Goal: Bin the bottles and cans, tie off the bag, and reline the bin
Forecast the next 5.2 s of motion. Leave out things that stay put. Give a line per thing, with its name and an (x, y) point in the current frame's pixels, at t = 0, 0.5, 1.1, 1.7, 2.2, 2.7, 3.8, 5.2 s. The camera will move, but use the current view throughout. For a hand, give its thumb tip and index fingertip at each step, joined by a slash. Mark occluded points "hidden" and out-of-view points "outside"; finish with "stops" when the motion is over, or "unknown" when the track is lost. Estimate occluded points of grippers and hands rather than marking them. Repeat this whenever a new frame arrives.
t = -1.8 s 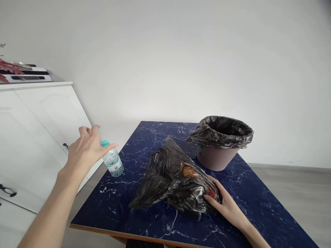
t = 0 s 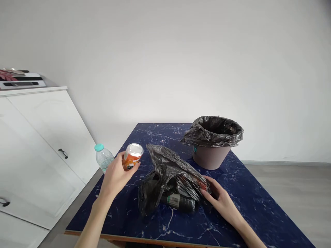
loose black trash bag: (171, 179) (174, 181) (177, 180) (188, 183) (189, 191) (185, 188) (194, 192) (188, 188)
orange soda can with red top: (132, 156) (127, 170) (131, 169) stops
opened orange soda can: (200, 186) (200, 186) (200, 186) (193, 173) (188, 163) (141, 147) (143, 156) (143, 156)
clear plastic bottle with teal cap: (179, 203) (179, 203) (179, 203) hidden hidden hidden hidden (153, 128)
left hand: (139, 163)/(131, 155) (137, 168)/(127, 169) (166, 175)/(175, 170) unknown
right hand: (203, 189)/(201, 177) (208, 192)/(208, 181) (209, 191)/(207, 177) (216, 184)/(207, 180) (242, 180)/(236, 178) (240, 180)/(235, 179) (236, 180)/(232, 178) (244, 182)/(242, 182)

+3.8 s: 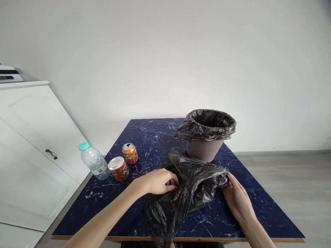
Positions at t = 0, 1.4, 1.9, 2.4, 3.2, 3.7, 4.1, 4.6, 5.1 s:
loose black trash bag: (186, 187) (181, 184) (185, 180) (186, 181) (194, 180) (187, 197) (187, 189) (191, 202) hidden
clear plastic bottle with teal cap: hidden (138, 125) (117, 130) (115, 136) (110, 147) stops
left hand: (176, 188)/(178, 188) (144, 134)/(132, 122) (127, 134)/(125, 129) unknown
right hand: (228, 173)/(223, 172) (235, 174)/(233, 175) (232, 174)/(229, 172) (231, 175)/(229, 172) (233, 174)/(229, 174) (200, 186)/(200, 170) (250, 194)/(248, 189) (254, 200)/(251, 205) unknown

